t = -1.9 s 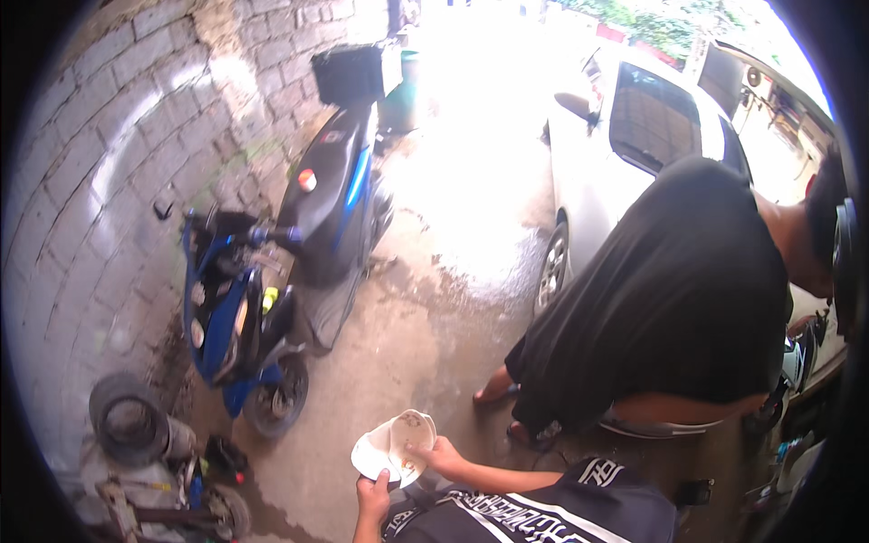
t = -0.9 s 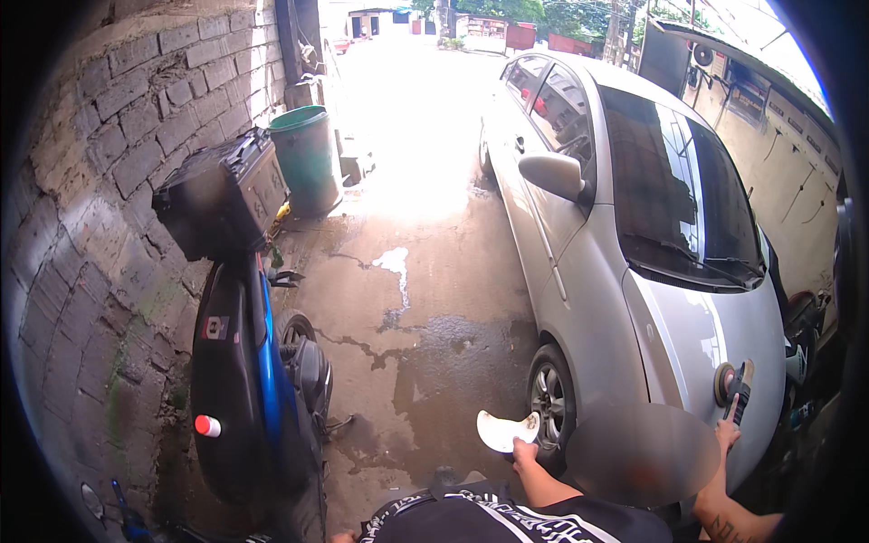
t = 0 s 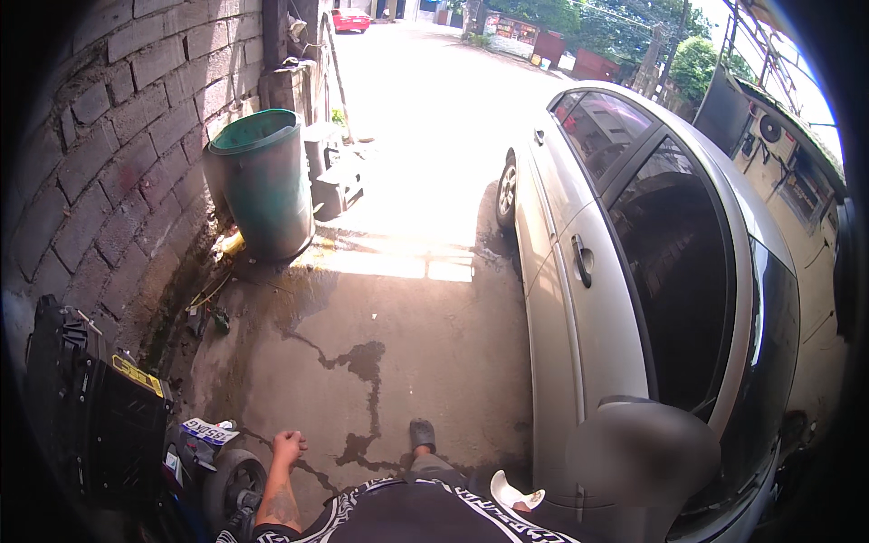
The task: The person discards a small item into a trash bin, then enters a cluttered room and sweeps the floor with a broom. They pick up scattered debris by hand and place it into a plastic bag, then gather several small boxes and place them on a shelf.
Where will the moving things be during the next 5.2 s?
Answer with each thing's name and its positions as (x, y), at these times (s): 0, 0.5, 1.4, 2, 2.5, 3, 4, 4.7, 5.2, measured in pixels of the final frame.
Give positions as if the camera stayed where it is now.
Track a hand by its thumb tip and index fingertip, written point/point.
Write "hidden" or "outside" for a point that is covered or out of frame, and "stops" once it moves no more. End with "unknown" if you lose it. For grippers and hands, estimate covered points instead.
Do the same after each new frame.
white cut plastic container: (513, 494) (466, 310) (288, 127) (261, 159) hidden hidden hidden hidden hidden
left hand: (296, 438)/(298, 441) (328, 415)/(331, 420) (320, 316)/(323, 320) (362, 294)/(364, 296) (393, 287)/(395, 286) (423, 313)/(422, 313) (431, 469)/(434, 463) outside outside
right hand: (518, 495)/(520, 497) (477, 312)/(483, 319) (294, 122)/(295, 127) (268, 148)/(278, 154) (260, 148)/(260, 151) (294, 271)/(296, 271) outside outside unknown

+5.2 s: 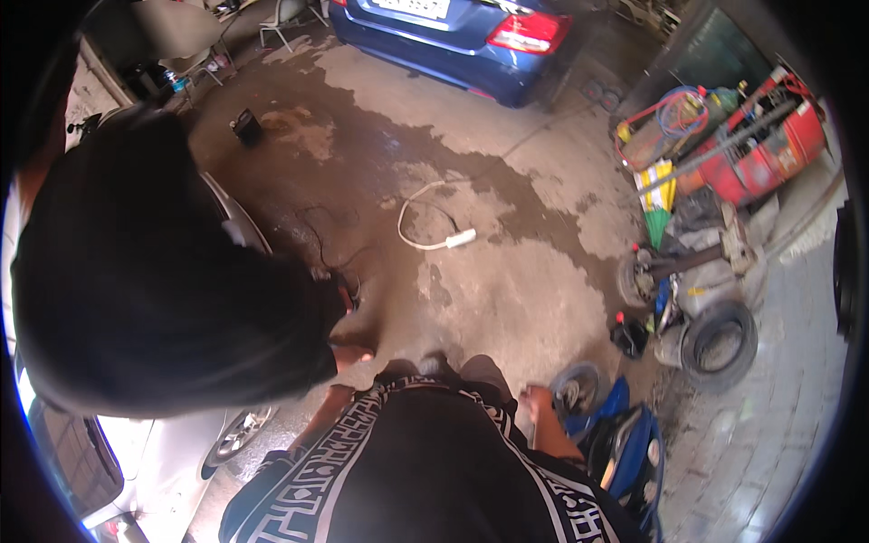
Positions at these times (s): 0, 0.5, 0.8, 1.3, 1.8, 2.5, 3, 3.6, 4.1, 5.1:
left hand: (355, 393)/(353, 393) (384, 279)/(389, 284) (403, 258)/(401, 267) (340, 123)/(340, 126) (335, 134)/(337, 140) (228, 105)/(227, 104) (224, 98)/(226, 101) (162, 109)/(162, 112) (149, 114)/(151, 117) (135, 84)/(135, 86)
right hand: (523, 391)/(520, 391) (558, 270)/(556, 269) (513, 106)/(515, 108) (488, 118)/(489, 120) (388, 56)/(386, 57) (326, 54)/(327, 55) (237, 47)/(238, 48) (207, 61)/(208, 62) (167, 60)/(168, 60) (168, 76)/(169, 76)

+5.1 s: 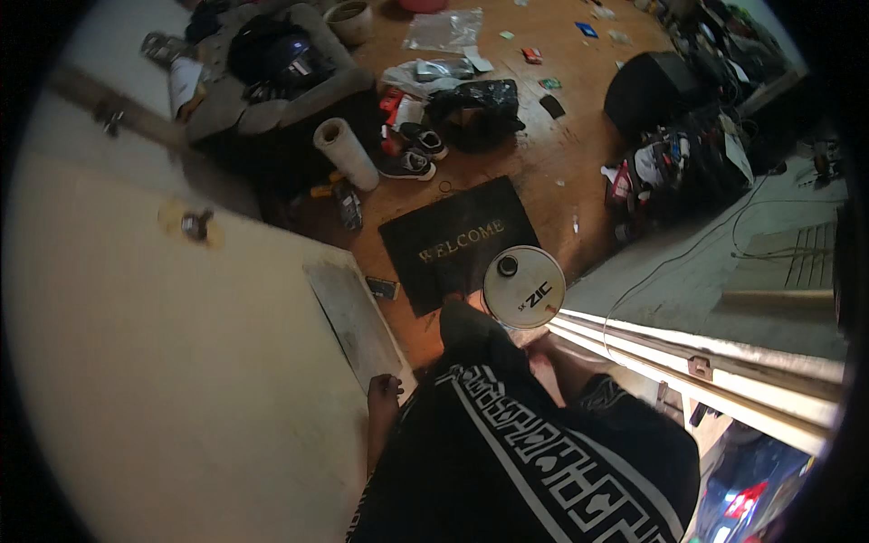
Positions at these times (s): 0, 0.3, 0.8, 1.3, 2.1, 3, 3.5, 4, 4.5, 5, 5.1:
left hand: (396, 379)/(393, 378) (359, 289)/(361, 292) (386, 177)/(385, 185) (435, 127)/(432, 134) (467, 135)/(467, 139) (538, 47)/(536, 50) (538, 5)/(540, 8) outside outside outside outside
right hand: (522, 347)/(522, 348) (506, 184)/(505, 185) (537, 172)/(536, 175) (576, 257)/(575, 259) (644, 93)/(643, 94) (634, 17)/(634, 19) (644, 45)/(646, 47) (624, 11)/(624, 14) outside outside outside

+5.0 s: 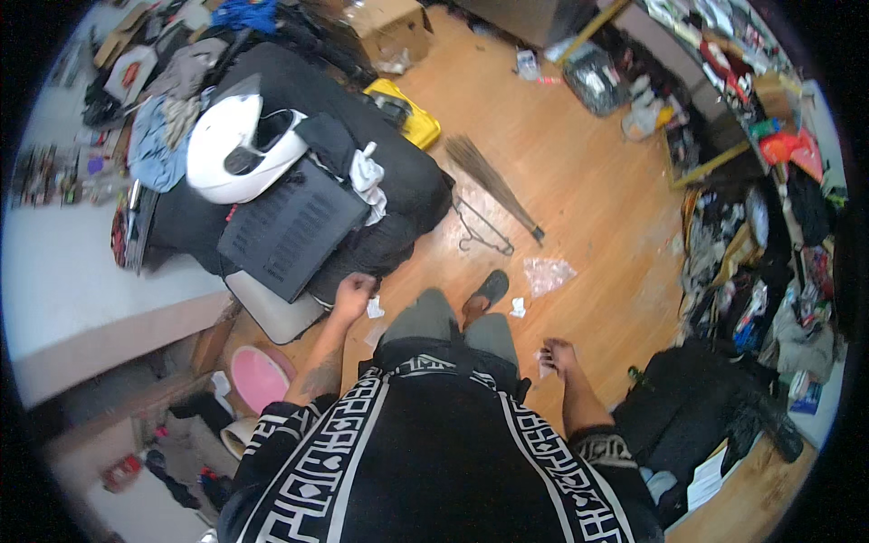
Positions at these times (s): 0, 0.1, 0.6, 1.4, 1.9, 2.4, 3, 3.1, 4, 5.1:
brown stick broom: (492, 185) (492, 185) (522, 226) (514, 368) (512, 324) (581, 91) (557, 88) (561, 94) (571, 89) (563, 78)
dark clothes hanger: (481, 228) (481, 228) (476, 230) (487, 241) (497, 173) (456, 112) (445, 99) (450, 97) (452, 98) (380, 104)
left hand: (370, 280)/(373, 284) (401, 274)/(400, 277) (465, 246)/(458, 241) (462, 255)/(462, 257) (453, 181)/(454, 182) (435, 148)/(434, 150) (425, 125)/(419, 130) (426, 122)/(420, 126) (416, 116)/(409, 118) (353, 125)/(350, 130)
right hand: (544, 340)/(542, 344) (529, 336)/(532, 334) (521, 229)/(532, 209) (514, 434)/(526, 429) (493, 380)/(505, 380) (586, 151)/(598, 142) (563, 149)/(573, 143) (562, 159)/(574, 152) (567, 140)/(578, 141) (583, 136)/(581, 141)

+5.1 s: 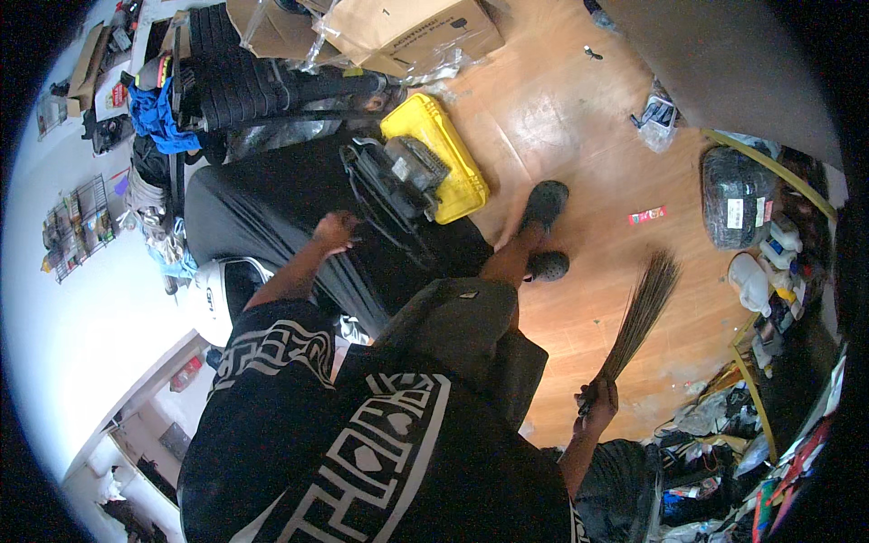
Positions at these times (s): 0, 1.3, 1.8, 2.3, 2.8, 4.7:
brown stick broom: (633, 327) (631, 333) (654, 384) (634, 353) (645, 362) (581, 229)
small red packet: (646, 214) (646, 214) (654, 215) (475, 153) hidden hidden
clear plastic package with printed card: (657, 118) (657, 118) (657, 118) (657, 118) (657, 118) (534, 118)
left hand: (356, 227)/(356, 223) (513, 187)/(507, 180) (639, 227)/(636, 211) (454, 176)/(450, 162) (489, 108)/(473, 97) (528, 142)/(526, 135)
right hand: (602, 382)/(602, 375) (546, 391)/(550, 384) (567, 249)/(567, 247) (567, 250)/(566, 247) (561, 251)/(560, 249) (546, 315)/(550, 305)

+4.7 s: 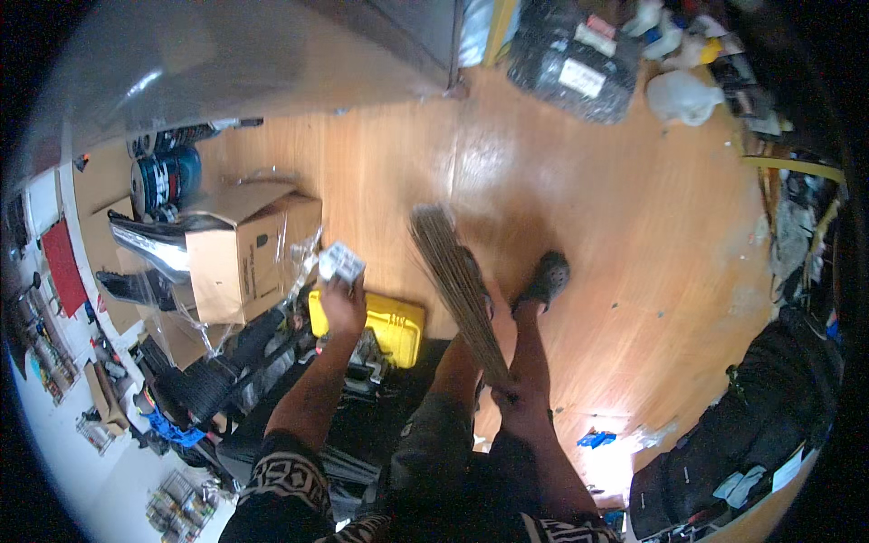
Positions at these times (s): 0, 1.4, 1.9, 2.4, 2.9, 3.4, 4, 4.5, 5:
brown stick broom: (459, 296) (631, 449) (575, 496) (706, 410) (730, 294) (703, 397) (681, 419) (712, 359) (628, 485)
right hand: (495, 393)/(495, 380) (573, 485)/(569, 479) (505, 504)/(510, 496) (668, 432)/(659, 431) (704, 323)/(692, 324) (670, 419)/(662, 420) (667, 423)/(658, 422) (684, 392)/(674, 382) (613, 490)/(609, 485)

